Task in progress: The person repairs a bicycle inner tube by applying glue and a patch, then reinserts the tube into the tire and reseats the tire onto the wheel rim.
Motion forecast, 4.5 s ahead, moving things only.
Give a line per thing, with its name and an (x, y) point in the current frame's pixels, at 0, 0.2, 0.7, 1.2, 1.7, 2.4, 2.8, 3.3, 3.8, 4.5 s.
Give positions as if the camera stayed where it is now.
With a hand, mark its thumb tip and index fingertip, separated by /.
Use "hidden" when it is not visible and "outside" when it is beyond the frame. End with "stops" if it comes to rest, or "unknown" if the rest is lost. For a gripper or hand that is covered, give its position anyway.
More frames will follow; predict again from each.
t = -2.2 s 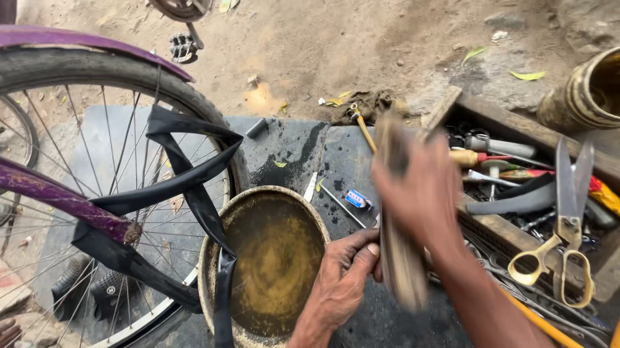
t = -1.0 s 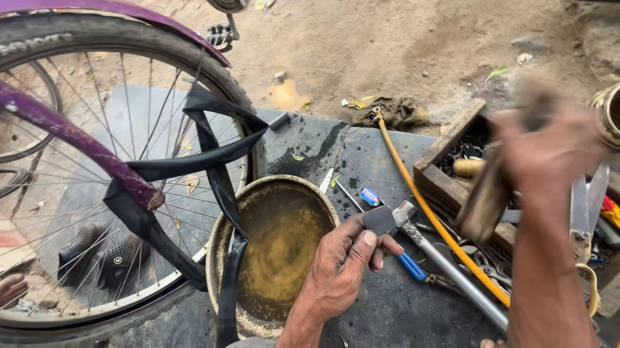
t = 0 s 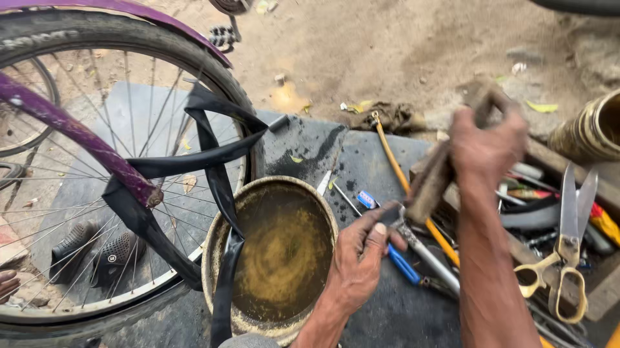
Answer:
wooden sanding block: (449, 159) (423, 230) (500, 230) (454, 205) (462, 199) (527, 173) (413, 199) (417, 209) (430, 208) (551, 236)
small black rubber patch: (389, 215) (388, 216) (384, 220) (384, 215) (388, 215) (379, 217) hidden hidden hidden (399, 228)
left hand: (388, 227)/(400, 209) (396, 240)/(397, 222) (377, 230)/(389, 219) (380, 221)/(389, 207) (385, 220)/(394, 218) (374, 233)/(388, 216) (393, 246)/(405, 239) (394, 246)/(403, 233) (406, 245)/(424, 228) (392, 233)/(391, 229)
right hand: (454, 108)/(485, 87) (408, 205)/(422, 155) (485, 141)/(503, 168) (447, 144)/(468, 148) (462, 146)/(483, 125) (527, 100)/(558, 95) (414, 150)/(434, 138) (415, 166)/(439, 152) (425, 161)/(452, 139) (565, 201)/(575, 184)

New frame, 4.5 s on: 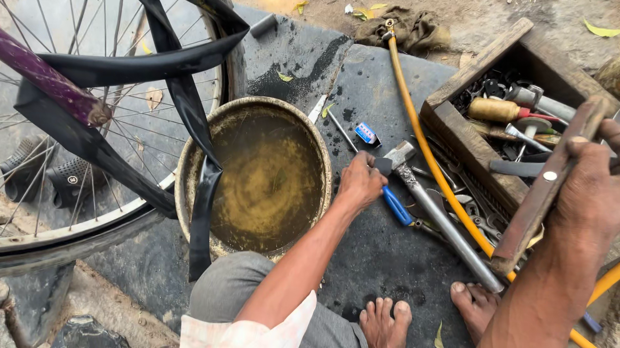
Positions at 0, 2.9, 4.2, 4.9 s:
wooden sanding block: (548, 184) (540, 156) hidden (484, 88)
black bicycle inner tube: (186, 97) (109, 200) (249, 154) (241, 133)
left hand: (375, 170)/(375, 166) (48, 270)/(41, 247) (287, 268)/(274, 203) (280, 215)/(249, 174)
right hand: (578, 147)/(594, 128) (583, 121)/outside unknown

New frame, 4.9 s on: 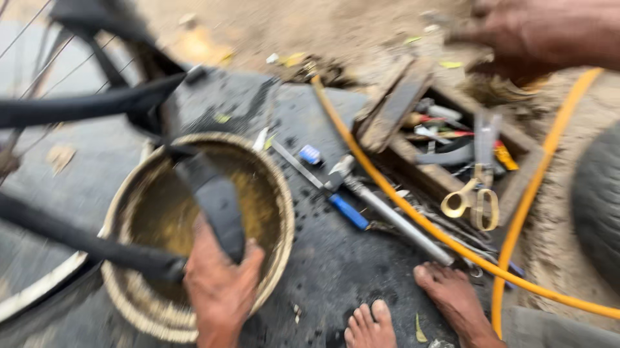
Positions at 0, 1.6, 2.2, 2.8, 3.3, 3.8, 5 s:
black bicycle inner tube: (194, 169) (205, 135) (205, 137) (212, 142) (214, 147) (216, 145) (225, 146)
red and yellow glue tube: (503, 155) (503, 155) (503, 155) (503, 155) (503, 155) (503, 155) (459, 128)
left hand: (249, 241)/(209, 208) (267, 198)/(234, 143) (264, 207)/(231, 150) (265, 214)/(241, 176) (264, 218)/(232, 178) (265, 218)/(231, 176) (277, 214)/(258, 179)

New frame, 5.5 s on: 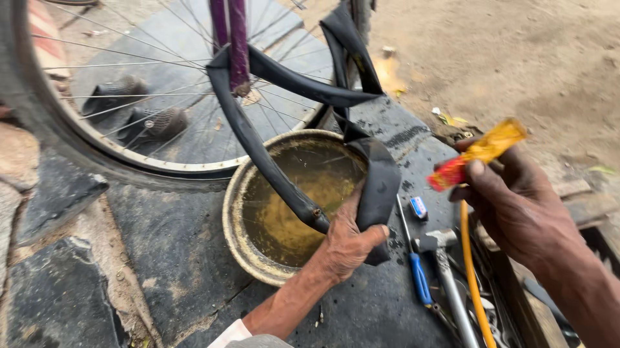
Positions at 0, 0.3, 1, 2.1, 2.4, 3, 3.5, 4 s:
red and yellow glue tube: (477, 155) (435, 148) (424, 145) (431, 144) (435, 158) (437, 152) (433, 151) (433, 154)
right hand: (479, 176)/(467, 158) (444, 148)/(438, 128) (437, 145)/(434, 131) (448, 145)/(447, 127) (446, 167)/(451, 152) (450, 160)/(454, 143) (446, 154)/(450, 135) (442, 158)/(447, 142)

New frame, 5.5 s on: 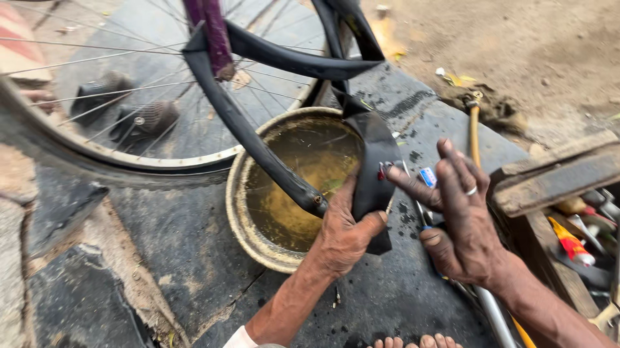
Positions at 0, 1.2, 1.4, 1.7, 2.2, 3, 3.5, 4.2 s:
left hand: (382, 216)/(379, 164) (383, 216)/(388, 194) (387, 215)/(388, 201) (387, 213)/(385, 211) (390, 214)/(391, 205) (391, 216)/(393, 205) (386, 220)/(392, 208) (389, 220)/(391, 212)
right hand: (424, 230)/(446, 159) (394, 221)/(399, 163) (394, 218)/(398, 162) (397, 219)/(410, 161) (402, 218)/(403, 161) (404, 214)/(418, 151) (409, 215)/(431, 155) (409, 211)/(426, 152)

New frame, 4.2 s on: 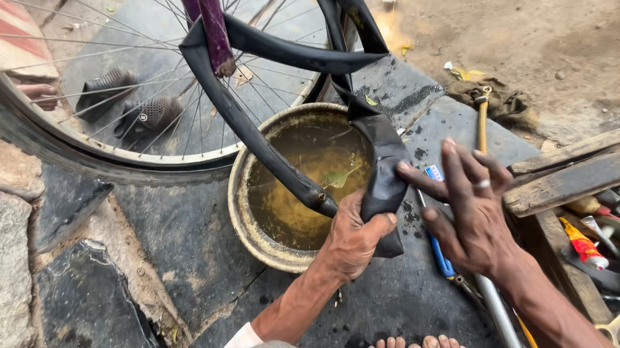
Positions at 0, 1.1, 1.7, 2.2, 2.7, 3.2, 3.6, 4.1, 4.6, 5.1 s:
small black rubber patch: hidden hidden hidden hidden (449, 216) (447, 214) (497, 204) (577, 187) stops
left hand: (394, 219)/(397, 211) (392, 215)/(401, 203) (389, 217)/(395, 200) (387, 216)/(393, 201) (384, 217)/(390, 183) (386, 219)/(390, 184) (384, 219)/(388, 187) (379, 220)/(381, 191) stops
right hand: (414, 211)/(433, 150) (394, 210)/(410, 156) (425, 200)/(448, 144) (420, 220)/(436, 170) (543, 163)/(605, 122) (455, 218)/(454, 205) (480, 218)/(484, 202) outside outside outside/(430, 347)

